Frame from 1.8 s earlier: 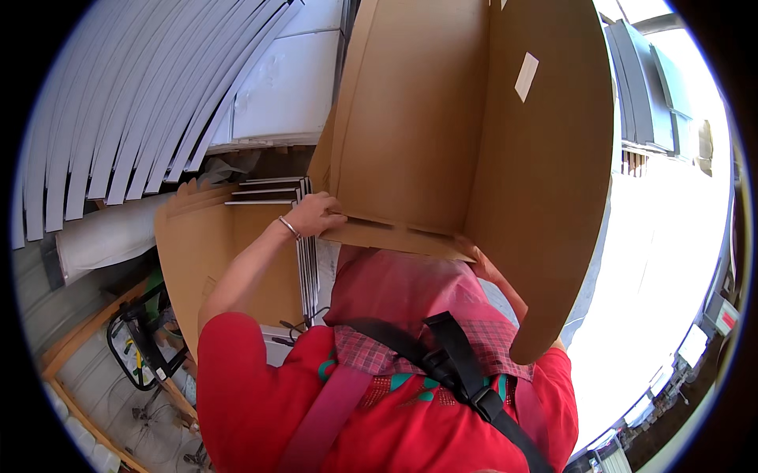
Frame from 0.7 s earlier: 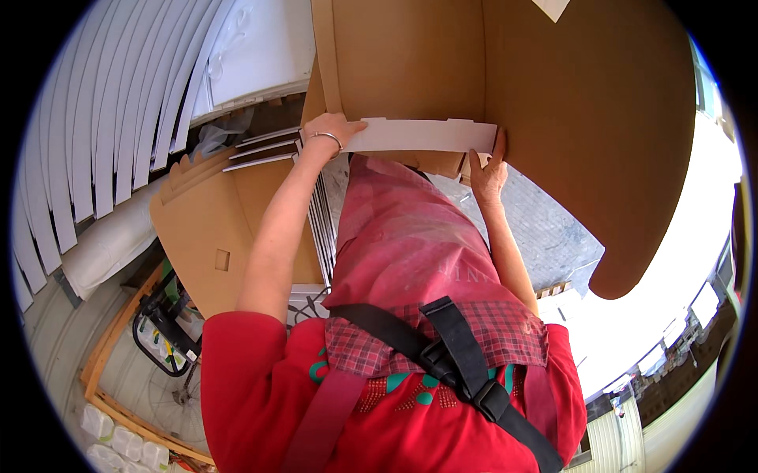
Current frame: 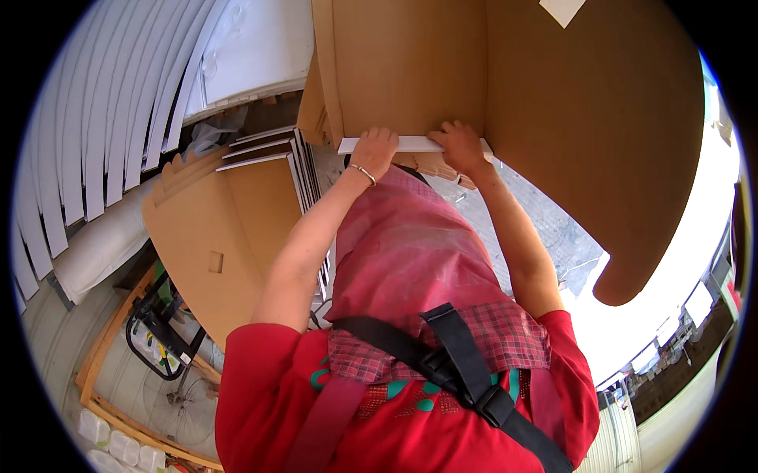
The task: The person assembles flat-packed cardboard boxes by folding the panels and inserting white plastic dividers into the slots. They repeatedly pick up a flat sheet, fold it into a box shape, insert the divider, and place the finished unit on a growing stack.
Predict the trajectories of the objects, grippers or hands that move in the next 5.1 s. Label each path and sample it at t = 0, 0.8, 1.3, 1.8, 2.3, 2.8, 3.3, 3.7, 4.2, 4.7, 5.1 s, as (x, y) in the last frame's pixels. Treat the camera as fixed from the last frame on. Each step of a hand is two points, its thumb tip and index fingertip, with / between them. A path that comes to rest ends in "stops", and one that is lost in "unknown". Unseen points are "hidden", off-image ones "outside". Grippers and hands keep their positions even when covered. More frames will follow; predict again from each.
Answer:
brown cardboard box with white outside: (483, 71) (485, 69) (482, 6) (496, 16) (504, 44) outside outside (506, 16) (508, 63) (410, 43) (396, 51)
left hand: (392, 149)/(392, 140) (410, 157)/(408, 149) (339, 18)/outside (420, 124)/(420, 113) (332, 86)/(354, 68) (362, 164)/(356, 160) (368, 23)/outside (395, 30)/(385, 29) (410, 21)/(406, 19) (318, 75)/(319, 67) (328, 110)/(321, 106)
right hand: (448, 145)/(431, 136) (461, 156)/(455, 152) (463, 159)/(451, 151) (544, 167)/(539, 149) (460, 173)/(446, 150) (498, 140)/(489, 127) (442, 180)/(441, 167) (475, 195)/(473, 187) (509, 203)/(523, 187) (461, 200)/(456, 185) (462, 237)/(443, 211)

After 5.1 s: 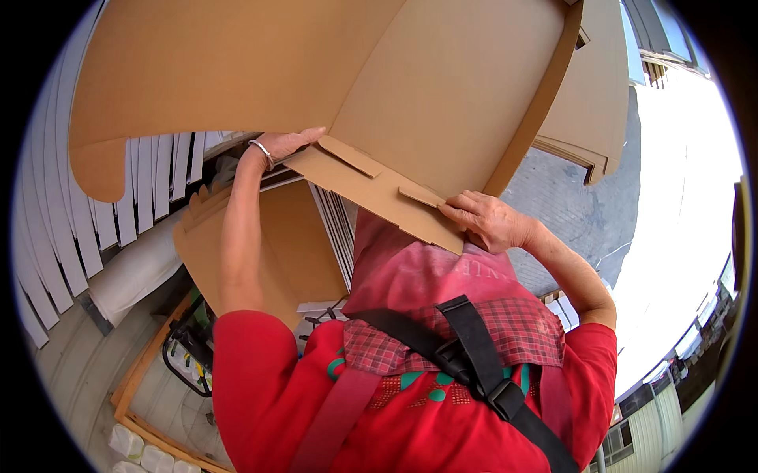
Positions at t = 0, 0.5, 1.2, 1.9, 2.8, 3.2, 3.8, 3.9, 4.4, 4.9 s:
brown cardboard box with white outside: (373, 65) (362, 71) (376, 53) (375, 46) (365, 58) (368, 62) (375, 57) (375, 58) (379, 30) (354, 77)
left hand: (325, 129)/(320, 126) (291, 132)/(318, 143) (350, 90)/(342, 104) (330, 77)/(338, 82) (368, 100)/(344, 96) (377, 117)/(388, 111) (422, 140)/(425, 140) (424, 139)/(426, 140) (459, 101)/(467, 77) (148, 42)/(139, 30)
right hand: (467, 229)/(442, 206) (468, 230)/(447, 208) (457, 180)/(454, 158) (468, 156)/(463, 153) (441, 140)/(432, 124) (440, 139)/(429, 131) (494, 148)/(510, 134) (498, 143)/(513, 137) (482, 134)/(489, 123) (476, 140)/(481, 130)

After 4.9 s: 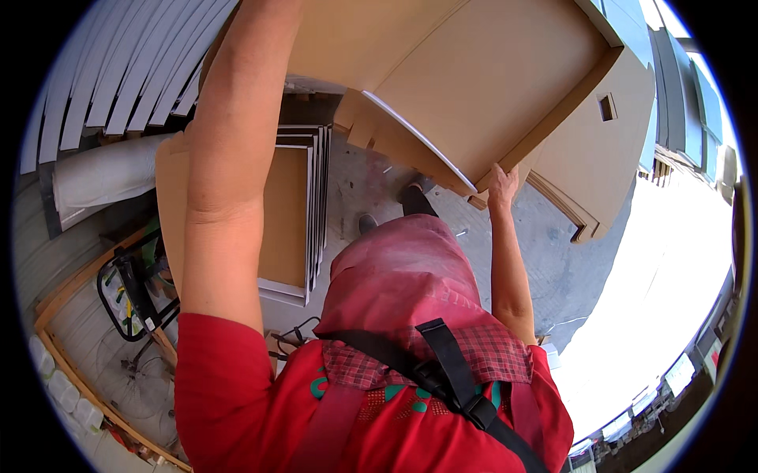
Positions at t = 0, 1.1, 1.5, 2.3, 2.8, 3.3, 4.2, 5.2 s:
brown cardboard box with white outside: (426, 53) (190, 300) (212, 263) (241, 161) stops
brown cardboard box with white outside: (574, 148) (574, 148) (574, 148) (574, 148) (503, 100) (508, 80) (562, 41) (579, 89)
left hand: outside (178, 312)/(172, 312) (184, 285)/(182, 281) (236, 197)/(219, 183) (438, 141)/(432, 117) (364, 76)/(348, 59) outside (332, 92)/(339, 95)
right hand: (493, 164)/(499, 157) (372, 242)/(374, 231) (389, 238)/(393, 227) (472, 212)/(480, 203) (510, 186)/(519, 183) (529, 171)/(535, 155) (567, 141)/(564, 130) (534, 190)/(539, 193)

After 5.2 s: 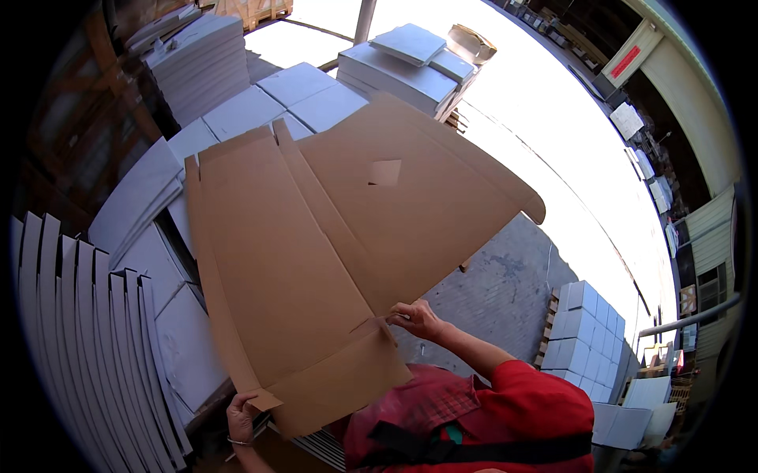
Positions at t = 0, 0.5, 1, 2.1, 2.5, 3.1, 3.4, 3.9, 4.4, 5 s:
brown cardboard box with white outside: (332, 248) (327, 251) (317, 233) (336, 271) stops
left hand: (250, 399)/(255, 394) (290, 383)/(282, 383) (300, 382)/(290, 374) (298, 358)/(285, 366) (321, 355)/(316, 331) (325, 354)/(319, 329) (322, 354)/(319, 330) (342, 327)/(333, 317) (345, 325)/(338, 316) (327, 346)/(325, 338)
right hand: (389, 319)/(394, 314) (382, 348)/(370, 336) (381, 341)/(373, 323) (370, 306)/(382, 309) (369, 307)/(382, 306) (384, 292)/(384, 289) (371, 309)/(377, 300) stops

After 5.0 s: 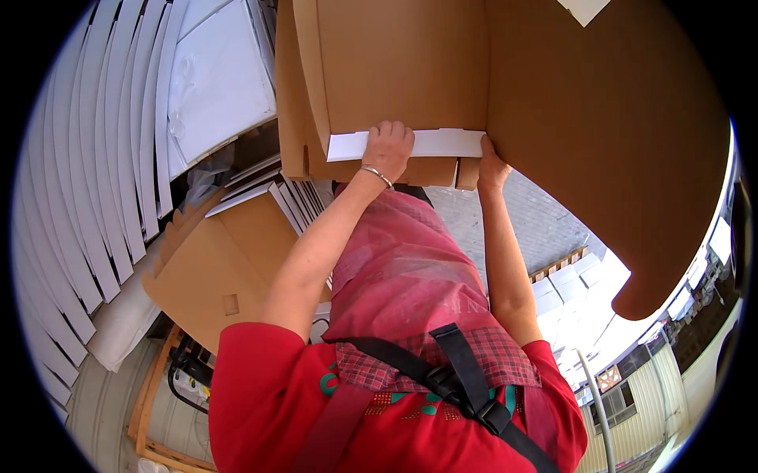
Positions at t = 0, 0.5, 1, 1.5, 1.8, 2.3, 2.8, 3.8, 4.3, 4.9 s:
brown cardboard box with white outside: (486, 71) (487, 77) (474, 98) (473, 98) (474, 95) (475, 96) (475, 95) (471, 19) (445, 15) outside
left hand: (397, 144)/(402, 134) (409, 160)/(413, 155) (348, 166)/(352, 159) (341, 172)/(344, 166) (337, 170)/(343, 165) (348, 175)/(355, 170) (351, 181)/(360, 176) (460, 220)/(455, 219) outside (269, 2)/outside
right hand: (483, 136)/(494, 133) (452, 159)/(445, 145) (425, 173)/(416, 165) (424, 173)/(416, 166) (421, 174)/(414, 165) (434, 176)/(425, 172) (453, 182)/(442, 176) (406, 167)/(403, 129) (359, 164)/(344, 140) (420, 145)/(407, 137)

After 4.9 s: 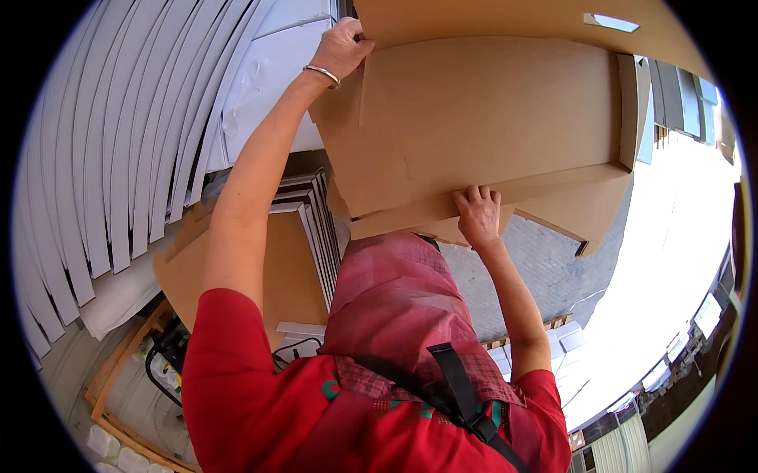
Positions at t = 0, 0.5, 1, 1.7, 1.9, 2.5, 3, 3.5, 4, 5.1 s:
brown cardboard box with white outside: (486, 77) (479, 138) (487, 169) (438, 164) (392, 148) (385, 146) (393, 137) (395, 153) (393, 145) (392, 141)
left hand: (372, 44)/(377, 39) (343, 51)/(350, 42) (411, 124)/(411, 115) (359, 156)/(354, 159) (328, 188)/(320, 179) (350, 243)/(348, 220) (379, 215)/(357, 187) (379, 229)/(367, 194) (378, 187)/(363, 179) (392, 207)/(395, 207)
right hand: (457, 210)/(448, 201) (491, 268)/(489, 257) (495, 328)/(505, 322) (504, 287)/(514, 281) (474, 280)/(475, 276) (461, 273)/(458, 270) (451, 248)/(451, 246) (449, 267)/(446, 248) (455, 232)/(458, 210) (450, 243)/(442, 234)

